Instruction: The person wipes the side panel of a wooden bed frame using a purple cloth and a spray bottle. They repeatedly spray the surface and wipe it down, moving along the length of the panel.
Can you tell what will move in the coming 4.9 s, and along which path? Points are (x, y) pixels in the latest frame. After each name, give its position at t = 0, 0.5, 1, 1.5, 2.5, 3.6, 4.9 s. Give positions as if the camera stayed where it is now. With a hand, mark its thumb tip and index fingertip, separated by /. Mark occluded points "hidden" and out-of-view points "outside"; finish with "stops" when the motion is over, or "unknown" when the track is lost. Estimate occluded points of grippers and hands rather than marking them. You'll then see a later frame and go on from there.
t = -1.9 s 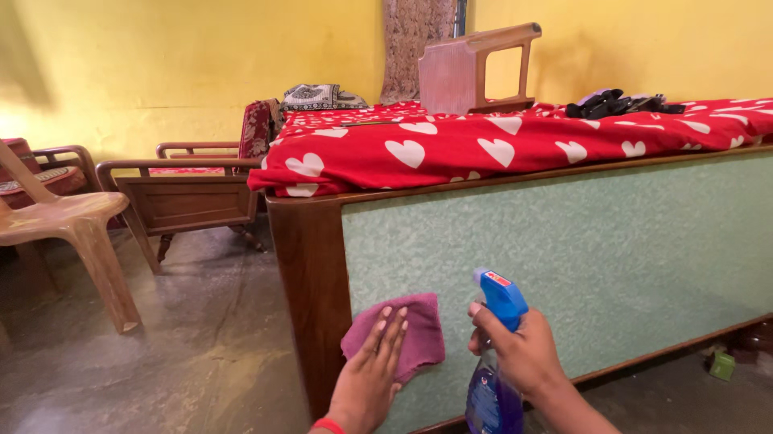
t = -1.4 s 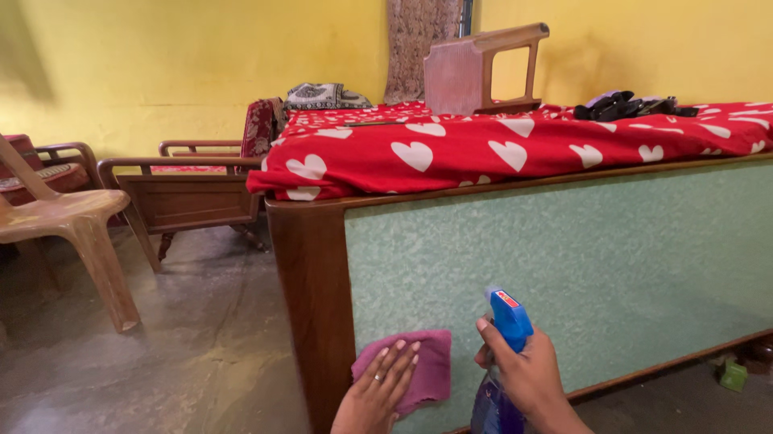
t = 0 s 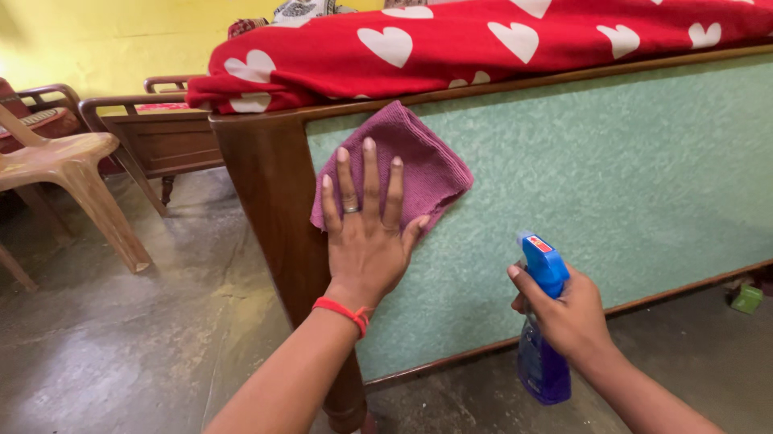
purple cloth: (393, 169) (453, 312) (392, 204) (458, 198) (383, 196) (530, 142) (486, 289)
blue spray bottle: (543, 319) (549, 327) (550, 321) (573, 325) (580, 348) (618, 349) (608, 340)
left hand: (428, 214)/(397, 153) (446, 328)/(477, 294) (410, 230)/(405, 181) (475, 220)/(475, 172) (395, 218)/(404, 166) (522, 172)/(557, 106) (474, 300)/(505, 273)
right hand: (514, 273)/(519, 278) (519, 281)/(524, 285) (521, 274)/(524, 276) (543, 277)/(545, 280) (546, 297)/(548, 299) (584, 306)/(587, 308) (574, 295)/(577, 299)

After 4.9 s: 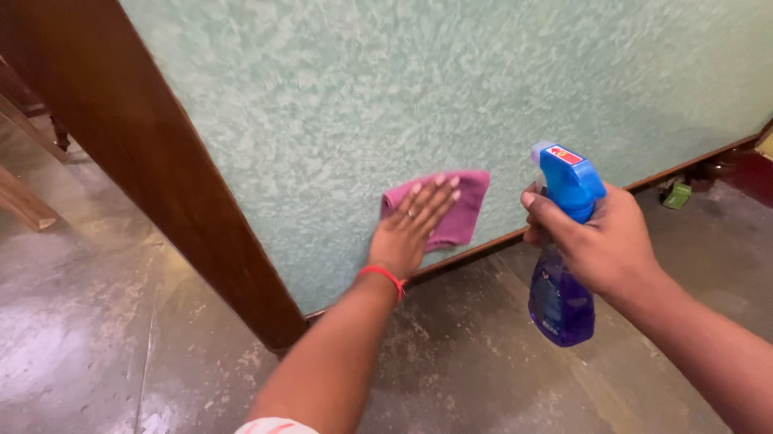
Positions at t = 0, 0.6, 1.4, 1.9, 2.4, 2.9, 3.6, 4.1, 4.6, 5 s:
purple cloth: (437, 210) (376, 169) (328, 210) (345, 288) (416, 266) (472, 249) (324, 252) (415, 241) (467, 227) (336, 191)
blue spray bottle: (564, 246) (551, 248) (526, 260) (539, 265) (580, 262) (591, 264) (481, 263) (587, 265) (596, 268) (527, 252)
left hand: (426, 224)/(457, 190) (377, 187)/(402, 140) (333, 230)/(351, 184) (324, 299)/(363, 273) (400, 283)/(430, 256) (451, 260)/(485, 234) (299, 263)/(342, 230) (388, 257)/(429, 228) (442, 238)/(482, 210) (343, 233)/(355, 167)
right hand: (529, 200)/(533, 205) (512, 196)/(516, 200) (487, 218)/(488, 217) (504, 225)/(505, 223) (546, 225)/(552, 230) (556, 229)/(565, 235) (439, 212)/(444, 214) (550, 219)/(554, 223) (563, 225)/(562, 224) (490, 198)/(494, 204)

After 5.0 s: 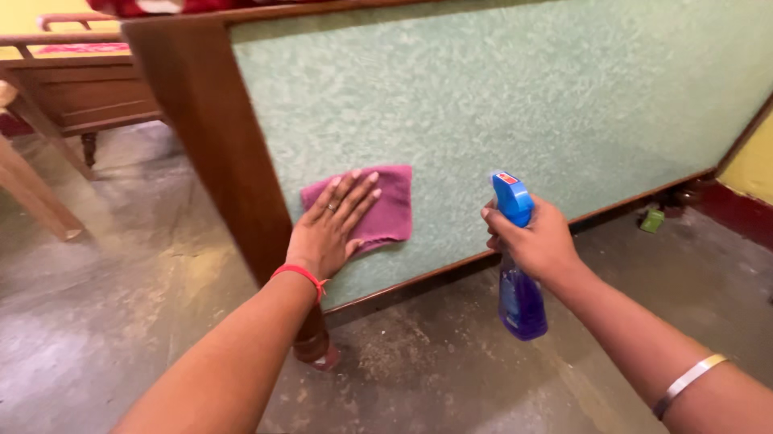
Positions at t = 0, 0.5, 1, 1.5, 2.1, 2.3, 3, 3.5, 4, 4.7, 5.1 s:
purple cloth: (362, 207) (351, 198) (474, 225) (410, 150) (316, 134) (315, 135) (402, 245) (412, 164) (382, 97) (449, 189) (347, 79)
blue spray bottle: (517, 256) (493, 265) (527, 266) (517, 245) (481, 195) (480, 187) (505, 221) (534, 225) (535, 228) (548, 237) (528, 233)
left hand: (367, 242)/(379, 188) (385, 222)/(375, 174) (489, 243)/(502, 213) (423, 172)/(438, 125) (340, 156)/(334, 102) (344, 157)/(332, 106) (401, 269)/(419, 238) (417, 188)/(432, 141) (419, 122)/(405, 66) (438, 204)/(467, 169) (382, 98)/(354, 43)
right hand: (488, 212)/(491, 218) (460, 223)/(464, 227) (501, 233)/(507, 234) (493, 202)/(495, 205) (465, 144)/(463, 151) (466, 142)/(463, 152) (488, 183)/(488, 187) (515, 184)/(516, 189) (515, 183)/(515, 190) (529, 193)/(529, 197) (507, 190)/(506, 195)

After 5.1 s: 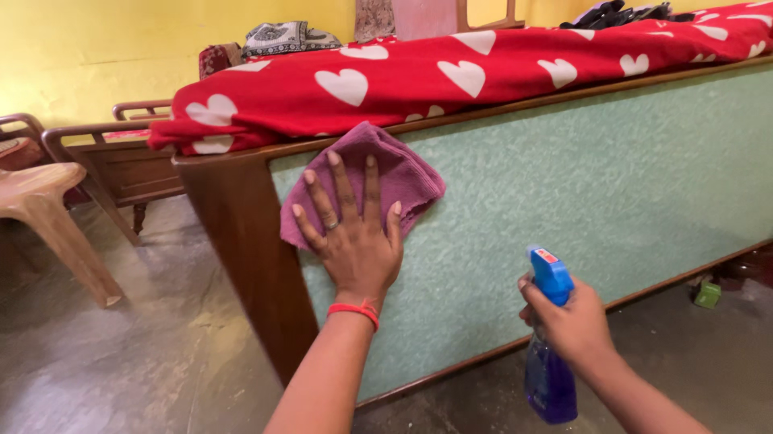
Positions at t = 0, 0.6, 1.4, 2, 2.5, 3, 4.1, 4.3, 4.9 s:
purple cloth: (362, 187) (544, 149) (358, 193) (488, 216) (450, 252) (351, 262) (428, 343) (366, 367) (479, 342)
blue spray bottle: (550, 334) (581, 336) (601, 356) (646, 373) (621, 366) (612, 375) (620, 380) (614, 372) (624, 377)
left hand: (396, 202)/(369, 156) (555, 175)/(574, 126) (386, 226)/(392, 171) (500, 245)/(520, 201) (454, 275)/(481, 237) (372, 289)/(390, 247) (430, 369)/(457, 345) (359, 392)/(393, 372) (482, 372)/(499, 344)
right hand: (524, 286)/(524, 289) (554, 295)/(552, 299) (572, 299)/(575, 302) (606, 320)/(609, 323) (580, 311)/(585, 317) (569, 314)/(575, 320) (579, 333)/(579, 332) (570, 323)/(573, 323) (584, 332)/(588, 336)

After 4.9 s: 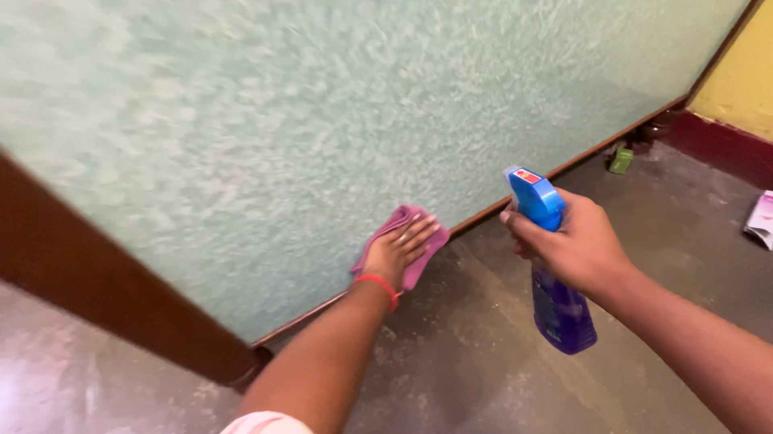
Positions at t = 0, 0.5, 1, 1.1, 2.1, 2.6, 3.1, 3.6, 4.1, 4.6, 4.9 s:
purple cloth: (405, 245) (440, 220) (283, 186) (229, 170) (458, 181) (327, 109) (222, 115) (440, 178) (214, 8) (109, 52) (147, 87)
blue spray bottle: (552, 262) (585, 254) (521, 242) (511, 244) (554, 229) (521, 215) (500, 225) (528, 213) (502, 204) (448, 136) (464, 128)
left hand: (409, 275)/(427, 244) (447, 244)/(462, 215) (295, 224)/(323, 172) (266, 209)/(283, 145) (454, 200)/(481, 165) (340, 148)/(368, 80) (292, 132)/(250, 61) (441, 203)/(465, 162) (288, 61)/outside (183, 96)/outside (216, 113)/(163, 34)
right hand: (510, 218)/(515, 221) (546, 213)/(549, 216) (477, 180)/(483, 189) (466, 175)/(474, 185) (517, 184)/(522, 192) (488, 157)/(494, 159) (465, 152)/(464, 156) (495, 167)/(499, 171) (472, 148)/(470, 149) (422, 58)/(419, 68) (443, 62)/(442, 81)

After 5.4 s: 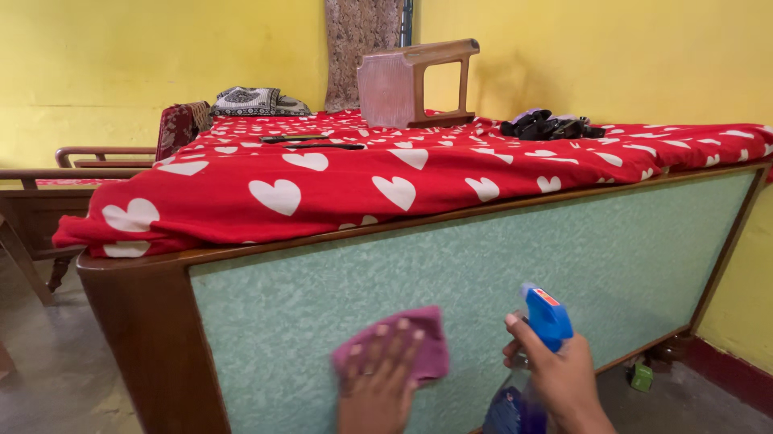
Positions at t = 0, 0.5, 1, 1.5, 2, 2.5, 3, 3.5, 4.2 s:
purple cloth: (394, 348) (440, 326) (319, 284) (497, 287) (301, 284) (417, 260) (488, 250) (286, 294) (524, 260)
blue spray bottle: (531, 369) (597, 385) (549, 383) (546, 374) (533, 388) (509, 390) (515, 384) (532, 404) (533, 393)
left hand: (413, 380)/(415, 334) (449, 353)/(458, 309) (355, 282)/(314, 247) (498, 309)/(517, 272) (331, 311)/(334, 263) (435, 291)/(448, 245) (481, 278)/(507, 237) (305, 330)/(330, 280) (519, 286)/(545, 246)
right hand: (514, 322)/(513, 323) (575, 334)/(574, 336) (530, 323)/(529, 326) (528, 318)/(528, 326) (511, 322)/(512, 325) (490, 328)/(490, 333) (496, 324)/(498, 327) (510, 336)/(513, 335) (513, 335)/(512, 339)

